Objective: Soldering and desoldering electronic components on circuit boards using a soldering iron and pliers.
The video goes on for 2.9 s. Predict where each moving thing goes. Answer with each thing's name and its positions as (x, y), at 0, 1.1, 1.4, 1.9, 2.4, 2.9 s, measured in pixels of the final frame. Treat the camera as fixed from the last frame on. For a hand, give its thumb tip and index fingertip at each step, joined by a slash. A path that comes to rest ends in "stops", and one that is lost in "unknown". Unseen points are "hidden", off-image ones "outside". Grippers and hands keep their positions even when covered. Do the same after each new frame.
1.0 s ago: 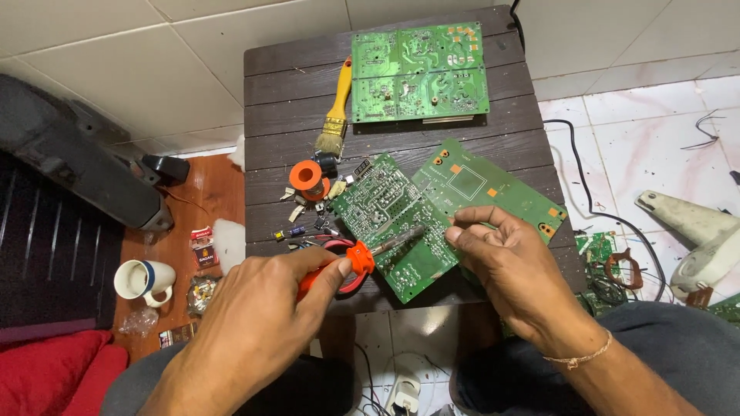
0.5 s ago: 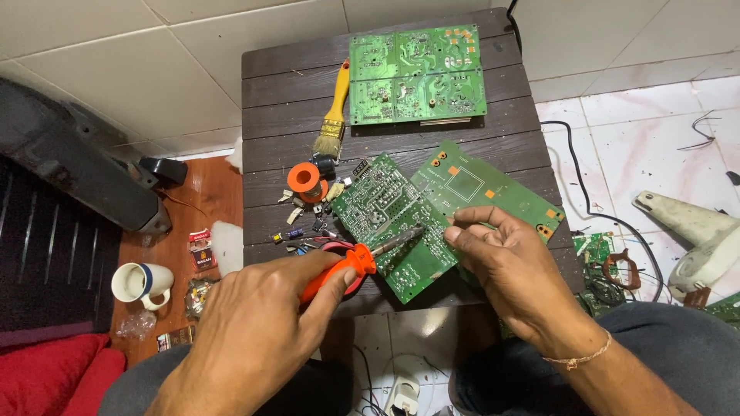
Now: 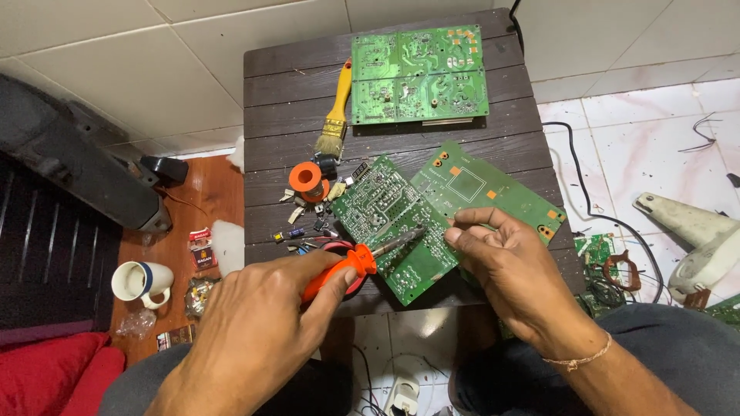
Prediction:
left hand: (346, 277)/(343, 275) (348, 280)/(344, 264) (350, 277)/(343, 266) (345, 280)/(340, 269) (349, 279)/(342, 267) (340, 272)/(338, 253)

